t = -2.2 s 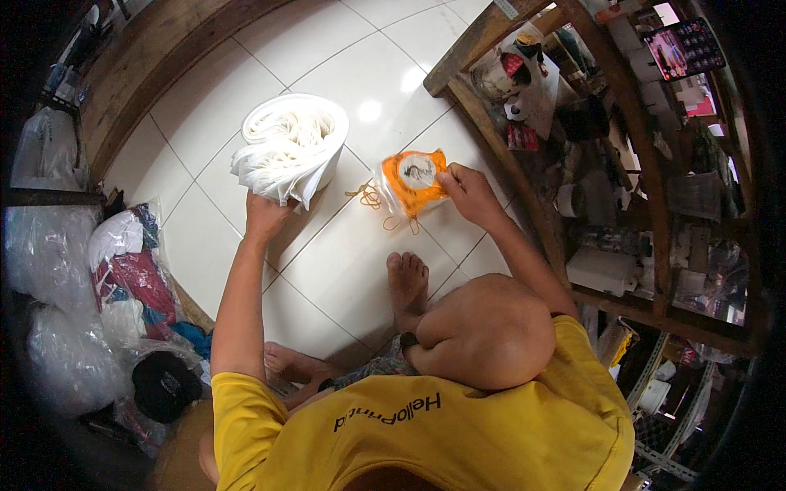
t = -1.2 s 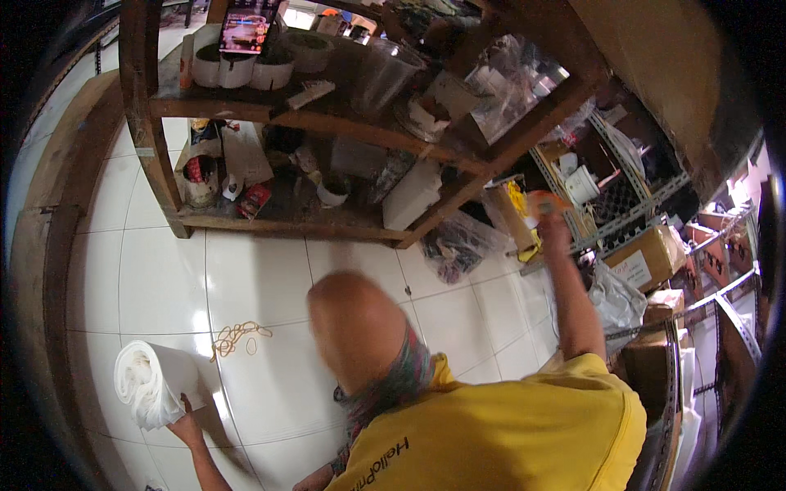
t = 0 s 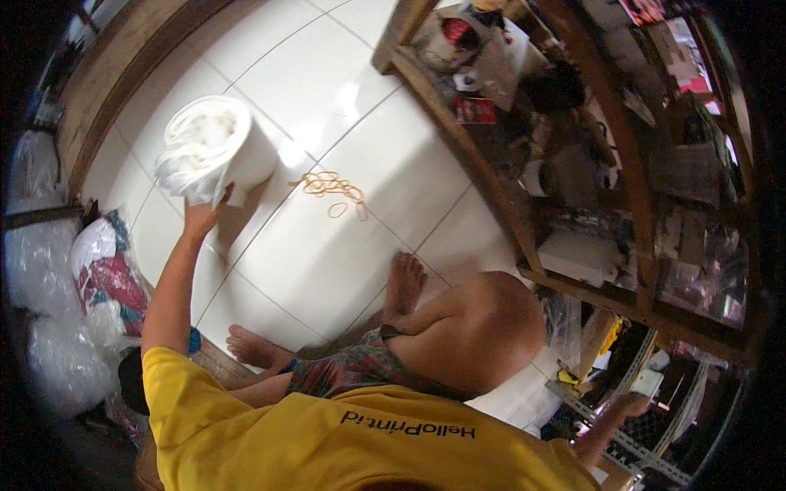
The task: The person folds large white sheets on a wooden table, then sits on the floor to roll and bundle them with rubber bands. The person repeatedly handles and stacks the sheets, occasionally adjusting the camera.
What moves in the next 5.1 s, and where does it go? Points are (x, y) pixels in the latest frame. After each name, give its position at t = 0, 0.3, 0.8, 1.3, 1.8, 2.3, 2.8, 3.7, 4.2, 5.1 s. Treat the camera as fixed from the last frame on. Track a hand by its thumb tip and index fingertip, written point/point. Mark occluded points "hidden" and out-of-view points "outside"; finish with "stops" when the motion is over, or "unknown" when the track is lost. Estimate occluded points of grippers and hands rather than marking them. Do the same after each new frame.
roll of white sheets: (216, 151) (228, 143) (253, 143) (259, 144) (265, 149) (242, 145) (256, 156) (221, 286) (246, 312) (235, 273)
single rubber band: hidden hidden (376, 208) (370, 161) (306, 140) (263, 142) (265, 155) hidden hidden hidden
left hand: (230, 190)/(223, 176) (239, 182)/(230, 161) (250, 184)/(241, 160) (252, 179)/(248, 153) (254, 185)/(244, 150) (247, 184)/(237, 139) (261, 192)/(247, 135) (219, 309)/(240, 257) (240, 330)/(256, 284) (247, 288)/(235, 248)
right hand: (639, 387)/(647, 391) (421, 254)/(421, 244) (374, 213)/(382, 209) (370, 153)/(378, 148) (305, 125)/(309, 134) (280, 175)/(241, 105) (285, 181)/(245, 120) (242, 291)/(241, 209) (206, 293)/(200, 250) (217, 325)/(229, 308)

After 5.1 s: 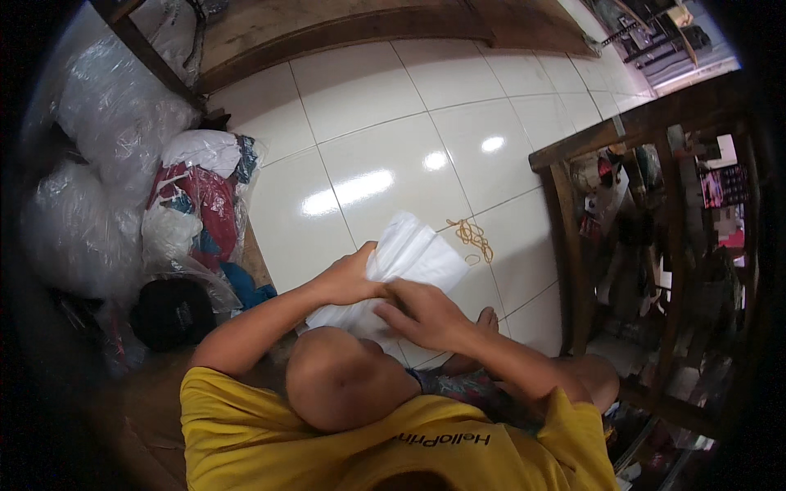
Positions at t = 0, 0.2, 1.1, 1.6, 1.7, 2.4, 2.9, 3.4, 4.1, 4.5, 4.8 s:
roll of white sheets: (395, 273) (384, 267) (385, 185) (384, 204) (360, 200) (349, 213) (347, 210) (358, 199) (350, 201) (382, 199) (367, 177)
left hand: (389, 290)/(382, 250) (371, 277)/(365, 240) (379, 220)/(351, 173) (364, 245)/(358, 202) (356, 243)/(355, 211) (355, 242)/(348, 213) (349, 239)/(346, 224) (355, 231)/(350, 207) (344, 228)/(343, 205) (360, 226)/(362, 209) (323, 206)/(357, 196)
right hand: (378, 310)/(384, 300) (316, 320)/(326, 306) (420, 209)/(430, 165) (406, 190)/(431, 119) (350, 185)/(369, 84) (331, 196)/(349, 132) (337, 185)/(352, 133) (429, 167)/(389, 164) (410, 170)/(386, 175) (413, 207)/(413, 176) (405, 233)/(423, 139)

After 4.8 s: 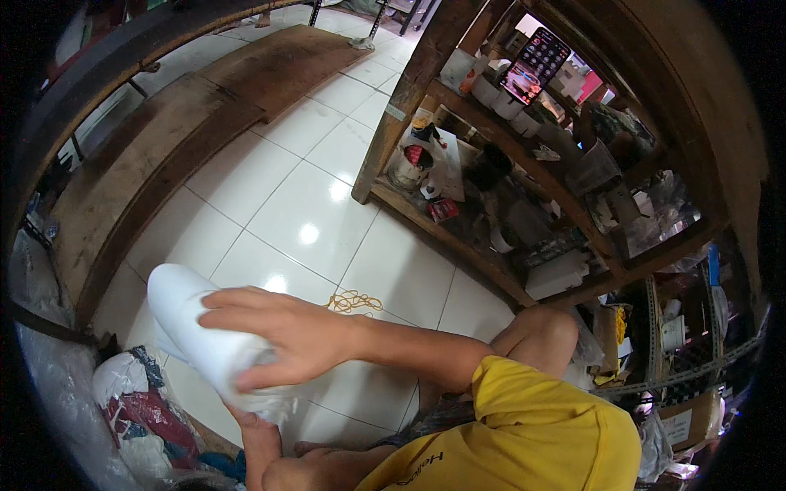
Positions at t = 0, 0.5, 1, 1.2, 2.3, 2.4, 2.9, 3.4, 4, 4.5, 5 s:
roll of white sheets: (215, 344) (227, 368) (234, 372) (245, 355) (231, 355) (244, 379) (234, 364) (231, 370) (232, 367) (232, 369) (234, 389)
left hand: (216, 376)/(233, 348) (236, 382)/(274, 378) (268, 386)/(209, 364) (279, 374)/(225, 357) (254, 392)/(210, 377) (225, 400)/(187, 376) (191, 352)/(184, 328) (181, 348)/(180, 334) (190, 351)/(183, 334) (190, 343)/(187, 327) (190, 362)/(187, 344)
right hand: (247, 387)/(206, 308) (189, 355)/(185, 307) (199, 381)/(179, 324) (177, 400)/(143, 326) (191, 389)/(166, 333) (186, 378)/(170, 331) (213, 358)/(193, 311) (221, 373)/(195, 316) (217, 356)/(191, 325) (219, 358)/(192, 325) (162, 385)/(127, 316)

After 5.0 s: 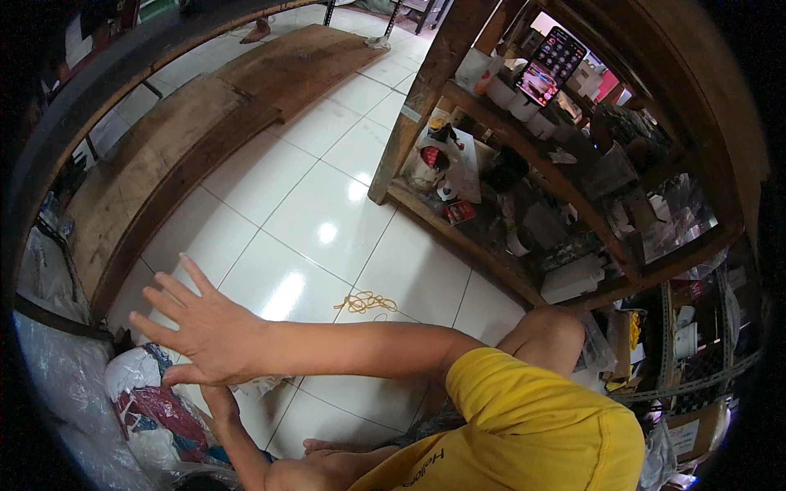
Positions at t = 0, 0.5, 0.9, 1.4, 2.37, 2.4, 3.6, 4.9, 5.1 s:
roll of white sheets: (246, 385) (252, 367) (247, 347) (249, 353) (251, 385) (251, 379) (248, 338) (239, 340) (237, 342)
left hand: (203, 358)/(202, 340) (218, 351)/(207, 333) (222, 346)/(215, 324) (224, 349)/(215, 325) (211, 366)/(199, 341) (209, 367)/(197, 343) (266, 377)/(245, 356) (260, 375)/(263, 374) (260, 375)/(264, 373)
right hand: (174, 380)/(142, 313) (204, 349)/(189, 309) (249, 317)/(234, 300) (243, 334)/(224, 327) (218, 385)/(202, 352) (213, 386)/(194, 348) (239, 376)/(196, 318) (246, 366)/(202, 319) (245, 368)/(202, 321)

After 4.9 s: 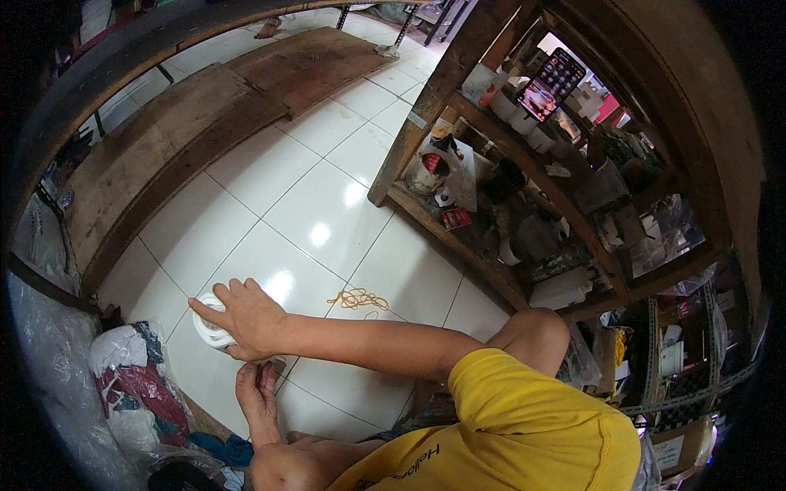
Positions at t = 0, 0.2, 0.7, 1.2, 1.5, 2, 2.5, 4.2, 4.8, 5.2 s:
roll of white sheets: (231, 325) (228, 329) (201, 360) (177, 363) (181, 358) (214, 319) (155, 314) (124, 218) (84, 200) (84, 200)
single rubber band: hidden hidden (264, 352) hidden hidden hidden (211, 315) hidden hidden hidden
left hand: (248, 363)/(251, 363) (249, 363)/(252, 362) (263, 359)/(263, 360) (288, 365)/(233, 331) (296, 351)/(232, 327) (282, 341)/(225, 328) (196, 342)/(213, 329) (115, 228)/(102, 211) (301, 393)/(280, 379) (308, 353)/(287, 340)
right hand: (237, 350)/(198, 299) (236, 352)/(197, 301) (244, 341)/(202, 293) (209, 360)/(188, 301) (207, 343)/(189, 287) (272, 290)/(262, 293) (230, 317)/(224, 292) (228, 304)/(223, 275) (351, 325)/(338, 311) (311, 398)/(305, 385)

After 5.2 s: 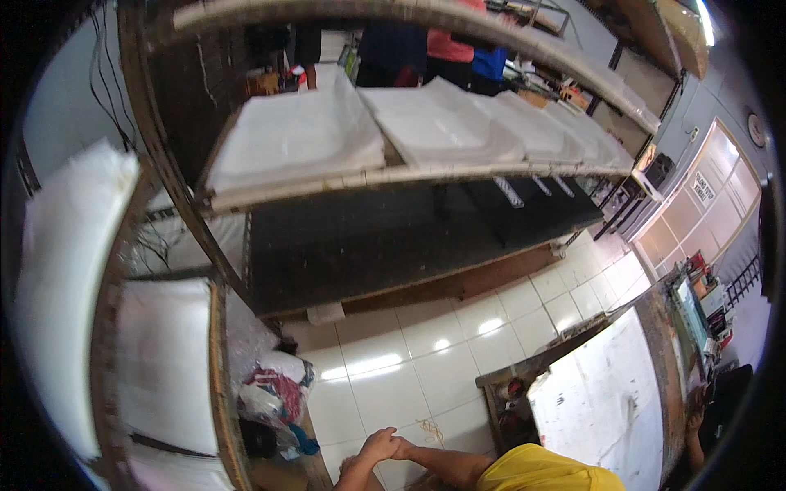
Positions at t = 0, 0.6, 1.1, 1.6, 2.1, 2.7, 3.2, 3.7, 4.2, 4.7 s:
flat stack of white sheets: hidden (573, 25) (573, 25) (573, 25) (577, 56) (582, 67) (584, 60) (596, 22) (557, 15) (514, 38)
left hand: (400, 439)/(393, 429) (464, 162)/(456, 137) (545, 33)/(540, 27) (552, 45)/(531, 39) (545, 47)/(516, 39) (544, 55)/(525, 42) (544, 54)/(525, 38) (542, 23)/(522, 24) outside (461, 20)/(443, 9)
right hand: (380, 451)/(380, 444) (464, 194)/(457, 191) (589, 117)/(583, 118) (627, 69)/(628, 70) (588, 73)/(591, 75) (589, 68)/(583, 70) (600, 76)/(595, 67) (634, 58)/(634, 53) (588, 25)/(583, 24) (540, 35)/(535, 32)

